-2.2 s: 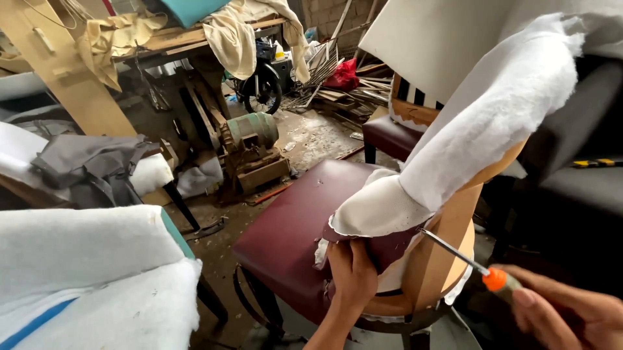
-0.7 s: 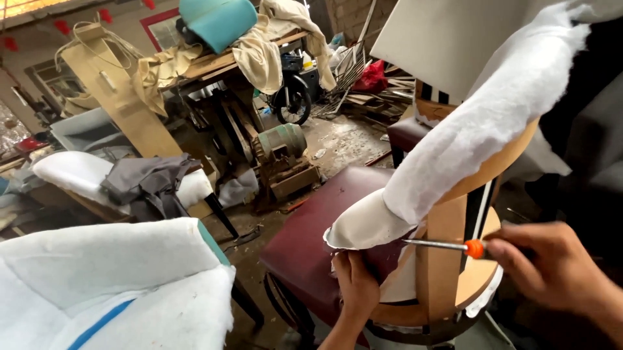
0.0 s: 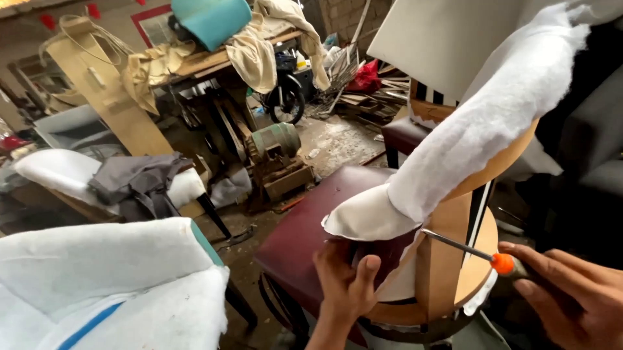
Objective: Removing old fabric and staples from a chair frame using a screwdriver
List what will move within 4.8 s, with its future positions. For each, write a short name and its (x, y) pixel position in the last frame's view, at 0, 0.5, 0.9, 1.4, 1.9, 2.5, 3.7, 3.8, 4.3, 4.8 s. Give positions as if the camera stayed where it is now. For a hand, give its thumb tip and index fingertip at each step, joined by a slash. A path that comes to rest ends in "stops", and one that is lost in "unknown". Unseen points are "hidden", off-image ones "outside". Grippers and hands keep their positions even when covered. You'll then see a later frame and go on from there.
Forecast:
screwdriver with orange and gray handle: (502, 262) (499, 276) (511, 279) (488, 245) (476, 246) (513, 265) (474, 239) (476, 238) (477, 252) (480, 245)
old burgundy vinyl cover with white backing: (370, 226) (371, 228) (369, 229) (371, 230) (370, 228) (371, 229) (370, 233) (371, 232) (365, 230) (362, 241)
left hand: (372, 249)/(371, 246) (414, 269)/(384, 204) (425, 260)/(398, 211) (429, 263)/(385, 220) (426, 258)/(390, 207) (421, 255)/(389, 212) (437, 268)/(389, 223) (437, 268)/(401, 229) (427, 268)/(378, 216) (423, 283)/(360, 221)
right hand: (517, 277)/(507, 242) (510, 289)/(513, 262) (522, 288)/(525, 269) (495, 256)/(493, 231) (486, 245)/(491, 260) (524, 274)/(526, 251) (488, 236)/(489, 257) (487, 234)/(496, 266) (499, 266)/(475, 266) (472, 262)/(477, 228)

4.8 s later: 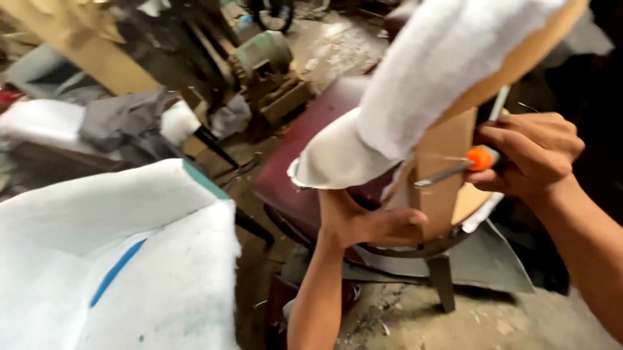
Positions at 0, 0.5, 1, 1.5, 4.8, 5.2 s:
screwdriver with orange and gray handle: (479, 158) (512, 168) (494, 191) (485, 174) hidden (343, 191)
wooden chair with burgundy seat and white padding: (404, 146) (404, 146) (404, 146) (404, 146) (366, 187) (325, 151)
old burgundy vinyl cover with white backing: (343, 165) (335, 157) (343, 153) (317, 168) (331, 171) hidden
left hand: (408, 207)/(343, 141) (376, 148)/(370, 133) (339, 147)/(349, 145) (247, 145)/(273, 131) (328, 181)/(317, 187) (252, 170)/(258, 177)
right hand: (466, 179)/(479, 136) (479, 210)/(493, 173) (507, 205)/(499, 167) (497, 186)/(506, 160) unknown

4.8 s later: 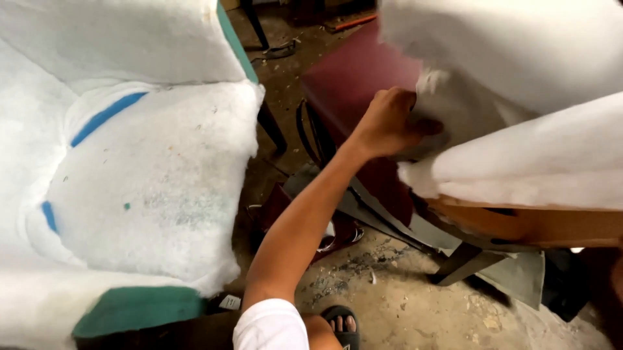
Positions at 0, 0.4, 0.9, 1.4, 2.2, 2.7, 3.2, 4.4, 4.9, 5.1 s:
screwdriver with orange and gray handle: hidden (495, 158) (540, 316) outside (607, 229) (551, 223) (532, 219) (534, 240) (544, 239) (562, 237)
wooden chair with burgundy seat and white padding: (487, 156) (464, 77) (497, 72) (533, 50) (497, 49) (448, 77) (433, 83) (440, 85) (476, 78) (493, 77)
left hand: (437, 125)/(414, 126) (316, 62)/(321, 75) (535, 298)/(532, 282) (559, 221)/(546, 215) (514, 200)/(516, 172) (495, 212)/(469, 206) (476, 199)/(472, 198) (524, 185)/(511, 198) (565, 171)/(562, 165) (607, 205)/(598, 207)

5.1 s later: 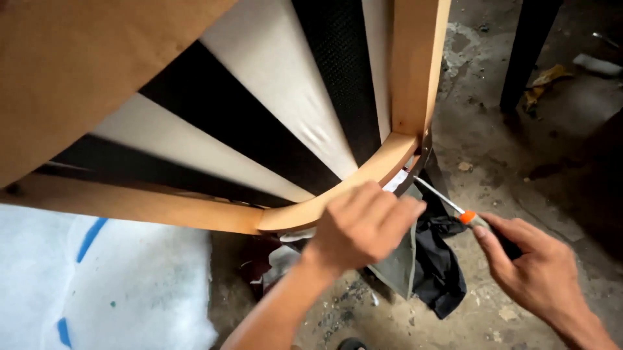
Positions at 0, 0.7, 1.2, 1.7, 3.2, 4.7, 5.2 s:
screwdriver with orange and gray handle: (468, 218) (500, 214) (468, 201) (458, 182) (463, 195) (452, 201) (446, 215)
left hand: (413, 196)/(415, 198) (388, 190)/(388, 199) (364, 187)/(371, 175) (357, 180)/(359, 174) (362, 179)/(363, 172) (350, 187)/(358, 177) (355, 191)/(360, 182)
right hand: (477, 235)/(476, 220) (516, 234)/(509, 206) (486, 211)/(474, 192) (478, 192)/(460, 177) (477, 206)/(469, 187) (461, 211)/(455, 192) (454, 220)/(452, 202)

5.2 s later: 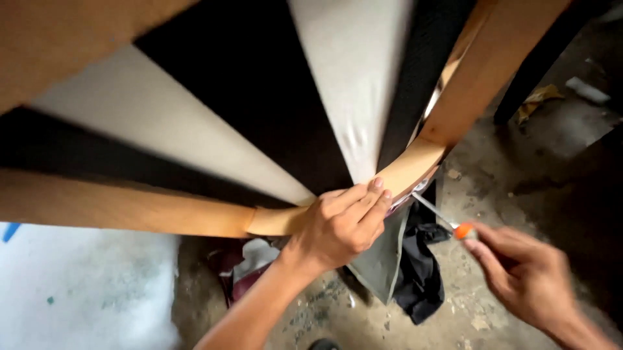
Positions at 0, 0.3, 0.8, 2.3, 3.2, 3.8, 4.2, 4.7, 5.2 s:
screwdriver with orange and gray handle: (464, 231) (477, 226) (464, 228) (450, 242) (480, 263) (463, 228) (458, 226) (458, 241) (443, 244)
wooden chair with burgundy seat and white padding: (273, 126) (277, 119) (279, 123) (271, 127) (268, 136) (277, 142) (263, 139) (260, 136) (265, 144)
left hand: (381, 200)/(388, 190) (376, 198)/(389, 188) (384, 189)/(387, 185) (367, 201)/(372, 191) (362, 206)/(368, 196) (331, 212)/(304, 206) (329, 225)/(308, 210) stops
right hand: (473, 239)/(472, 219) (482, 236)/(483, 217) (466, 239)/(461, 220) (460, 251)/(456, 238) (489, 252)/(486, 299) (474, 239)/(466, 219) (462, 229)/(459, 220) (473, 230)/(447, 248) (454, 256)/(442, 226)

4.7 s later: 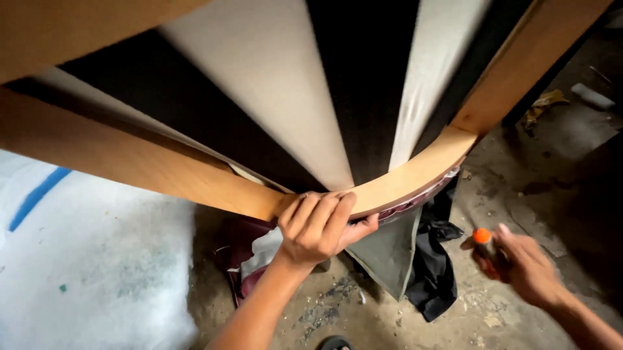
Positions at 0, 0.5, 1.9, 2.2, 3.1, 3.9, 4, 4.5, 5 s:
screwdriver with orange and gray handle: (482, 238) (477, 237) (478, 237) (472, 235) (465, 234) (468, 233) (463, 234) (455, 237) (455, 235)
wooden chair with burgundy seat and white padding: (307, 122) (308, 131) (317, 138) (317, 137) (312, 130) (309, 139) (309, 140) (309, 138) (314, 136)
left hand: (375, 210)/(350, 199) (371, 208)/(349, 196) (366, 220)/(351, 226) (366, 221)/(360, 221) (369, 218)/(361, 221) (372, 209)/(361, 194) stops
right hand: (497, 227)/(470, 246) (490, 248)/(476, 219) (480, 241)/(478, 228) (474, 246)/(470, 224) (481, 235)/(478, 257) (475, 243)/(472, 222) (473, 248)/(468, 222) (463, 247)/(458, 231) (459, 263)/(463, 227)

